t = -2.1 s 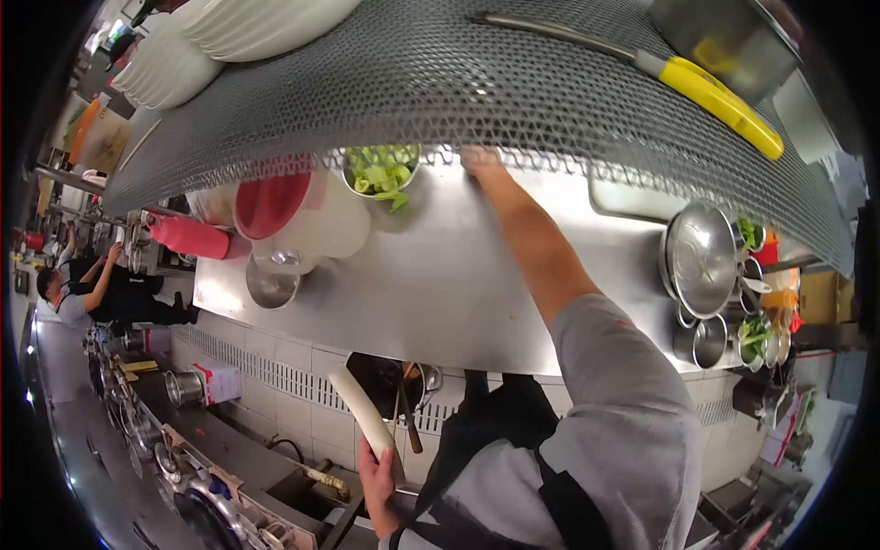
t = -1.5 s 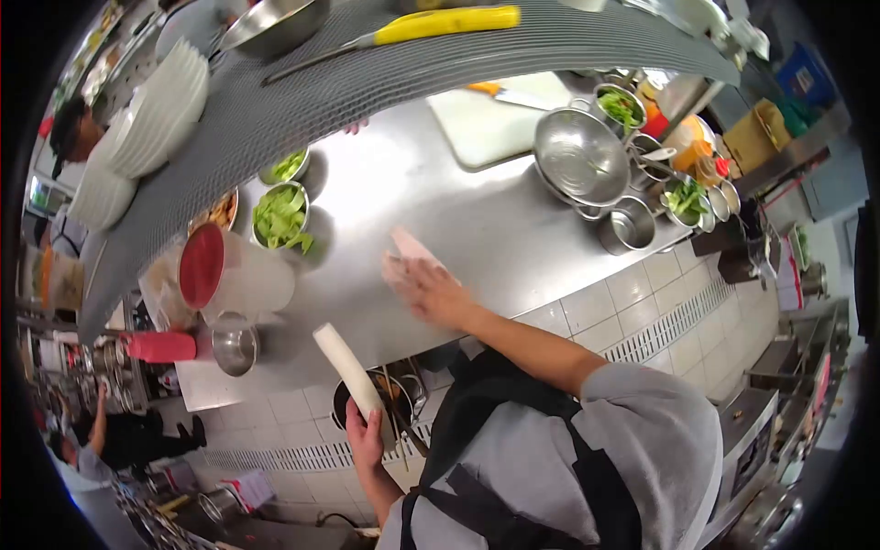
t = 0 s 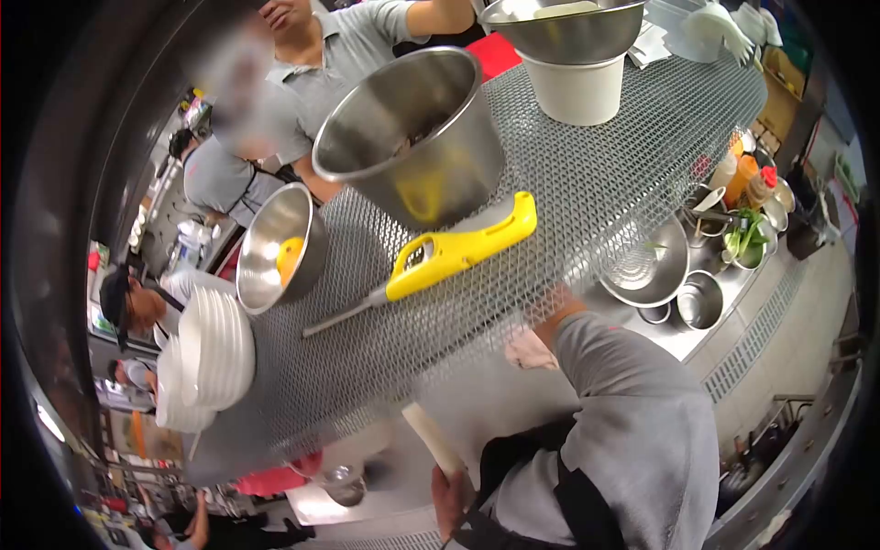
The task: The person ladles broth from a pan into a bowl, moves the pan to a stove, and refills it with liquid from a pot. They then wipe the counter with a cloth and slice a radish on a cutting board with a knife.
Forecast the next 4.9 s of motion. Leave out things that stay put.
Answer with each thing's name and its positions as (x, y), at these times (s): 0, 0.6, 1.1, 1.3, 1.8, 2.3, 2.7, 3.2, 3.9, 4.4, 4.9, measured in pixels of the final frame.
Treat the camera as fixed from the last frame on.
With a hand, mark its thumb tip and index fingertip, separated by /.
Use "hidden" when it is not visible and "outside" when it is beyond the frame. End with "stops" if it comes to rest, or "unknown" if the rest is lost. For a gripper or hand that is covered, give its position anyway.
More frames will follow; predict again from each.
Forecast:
peeled white radish: (437, 444) (437, 404) (455, 403) stops
pale pink cloth: (529, 349) (529, 349) (536, 347) (547, 323) (571, 326) (537, 286) (517, 226) (530, 262) (550, 322) (584, 351) (584, 351)
orange-handled knife: hidden hidden (540, 301) (562, 303) (564, 340) (657, 366) (666, 353) (667, 367) (693, 379) (698, 404) (683, 372)
steel colander: (642, 257) (642, 257) (642, 257) (642, 257) (642, 257) (642, 257) (642, 257) (642, 257) (642, 257) (617, 263) (473, 322)
left hand: (458, 470)/(454, 463) (456, 429)/(438, 419) (533, 363)/(503, 342) (551, 340)/(531, 321) (564, 333)/(524, 330) (532, 275)/(527, 269) (521, 209)/(495, 207) (592, 169)/(591, 151) (545, 322)/(557, 313) (576, 288)/(575, 283) (438, 359)/(438, 353)
right hand: (494, 228)/(501, 225) (499, 228)/(503, 227) (536, 297)/(542, 290) (561, 307)/(567, 304) (585, 383)/(577, 378) (666, 405)/(658, 402) (661, 435)/(657, 428) (653, 461)/(649, 452) (681, 461)/(677, 452) (698, 463)/(692, 455) (687, 430)/(686, 409)

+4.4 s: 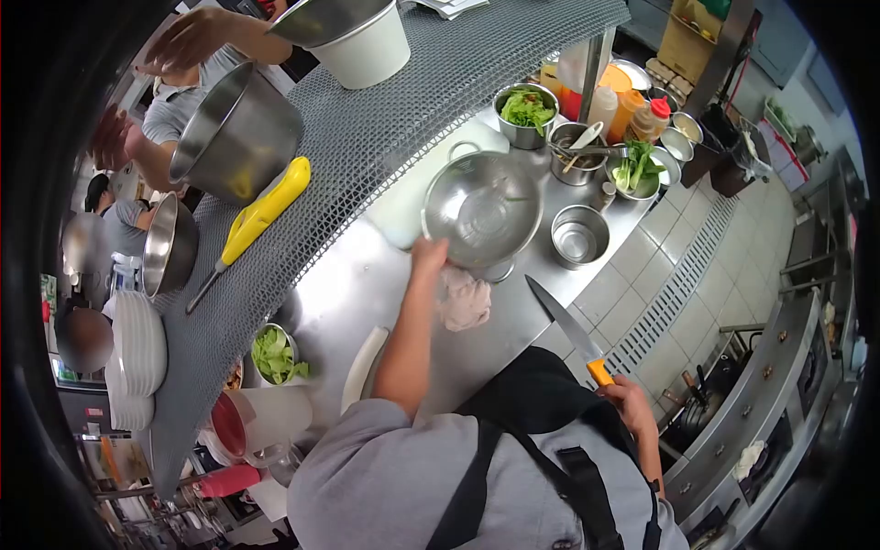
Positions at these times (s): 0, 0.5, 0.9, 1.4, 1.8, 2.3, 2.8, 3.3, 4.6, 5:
peeled white radish: (359, 371) (359, 371) (359, 371) (359, 371) (359, 370) (431, 271) (417, 193) (432, 179) stops
pale pink cloth: (463, 300) (463, 300) (463, 300) (473, 350) (440, 339) stops
orange-handled knife: (576, 337) (555, 307) (547, 268) (562, 217) (522, 233) (517, 199) (503, 192) (490, 190) (481, 189) (480, 189)
steel colander: (481, 209) (348, 286) (331, 283) stops
left hand: (444, 239)/(445, 235) (328, 326)/(329, 321) (353, 328)/(351, 334) (471, 339)/(464, 336) (377, 367)/(357, 358) (439, 279)/(422, 258) (426, 198)/(418, 177) (438, 183)/(436, 170) stops
right hand: (611, 402)/(601, 394) (587, 368)/(580, 346) (589, 328)/(581, 291) (627, 275)/(606, 236) (564, 265)/(554, 245) (549, 236)/(545, 209) (519, 217)/(528, 214) (506, 213)/(512, 211) (501, 205)/(506, 211) (501, 209)/(505, 214)

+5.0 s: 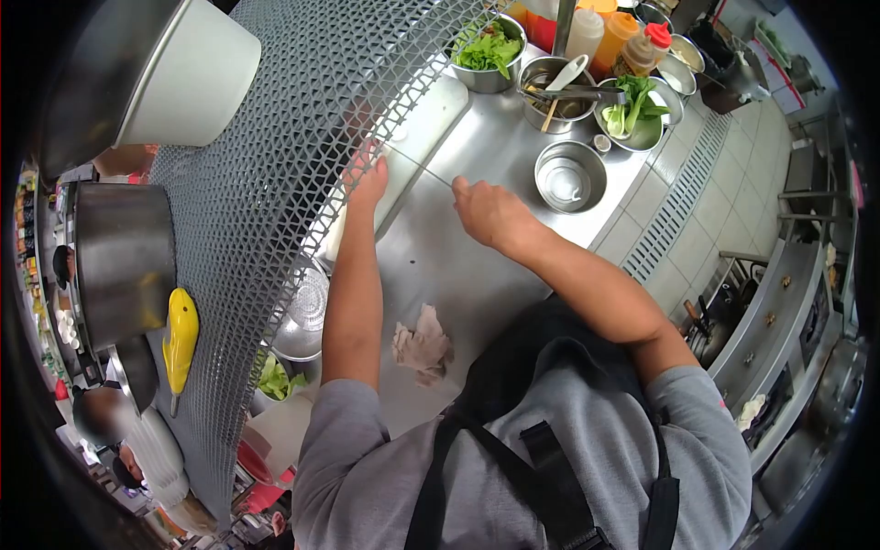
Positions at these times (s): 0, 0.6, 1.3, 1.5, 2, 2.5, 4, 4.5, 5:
peeled white radish: (381, 151) (376, 152) (376, 157) (376, 158) (375, 159) (370, 164) (369, 177) stops
orange-handled knife: (435, 175) (433, 175) (436, 183) (431, 178) (433, 188) (426, 184) (421, 197) stops
left hand: (379, 161)/(374, 144) (380, 163)/(374, 148) (379, 164)/(374, 149) (375, 166)/(370, 150) (375, 168)/(371, 152) (370, 174)/(366, 157) (366, 191)/(365, 169) stops
right hand: (465, 198)/(472, 200) (466, 201)/(468, 201) (466, 207)/(469, 204) (465, 203)/(465, 202) (465, 211)/(468, 213) (460, 210)/(462, 208) (459, 220)/(460, 217) stops

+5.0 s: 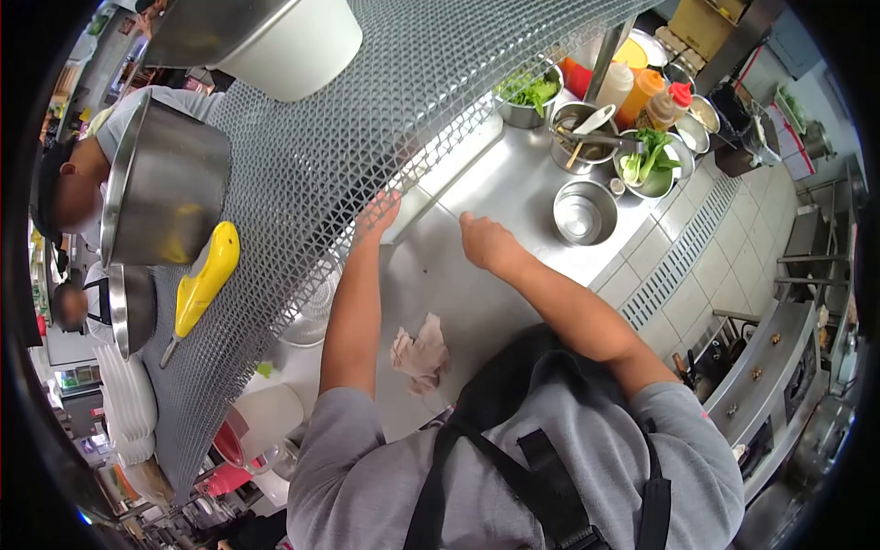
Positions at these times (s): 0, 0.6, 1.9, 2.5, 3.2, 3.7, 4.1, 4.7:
left hand: (391, 199)/(392, 177) (407, 191)/(408, 168) unknown
right hand: (475, 234)/(475, 231) (498, 235)/(497, 231) (494, 233)/(492, 231) (491, 233)/(491, 228) (487, 226)/(485, 223) (489, 240)/(489, 237) (485, 235)/(482, 228) (476, 240)/(473, 236)

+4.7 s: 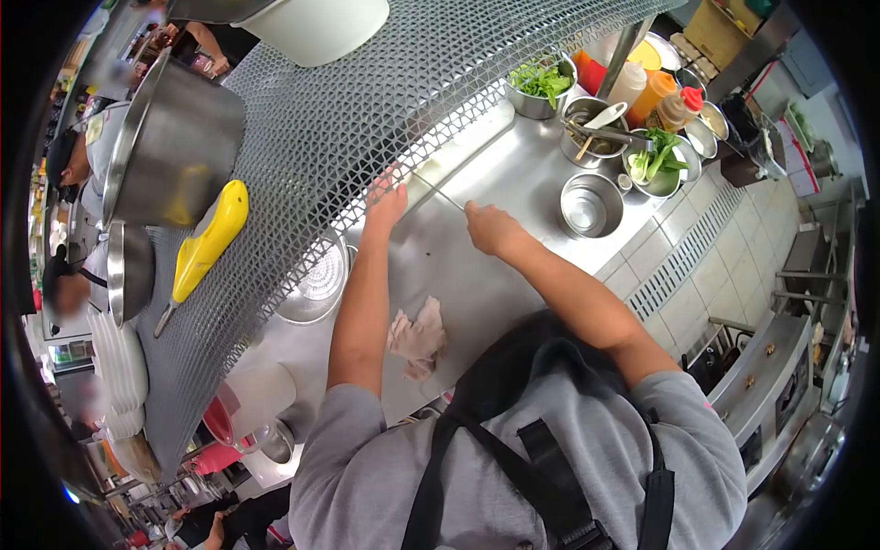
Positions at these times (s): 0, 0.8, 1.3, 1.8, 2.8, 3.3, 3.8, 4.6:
left hand: (399, 189)/(399, 168) (398, 196)/(396, 177) (394, 194)/(389, 176) (394, 199)/(389, 180) (392, 204)/(385, 181) (397, 189)/(393, 170) stops

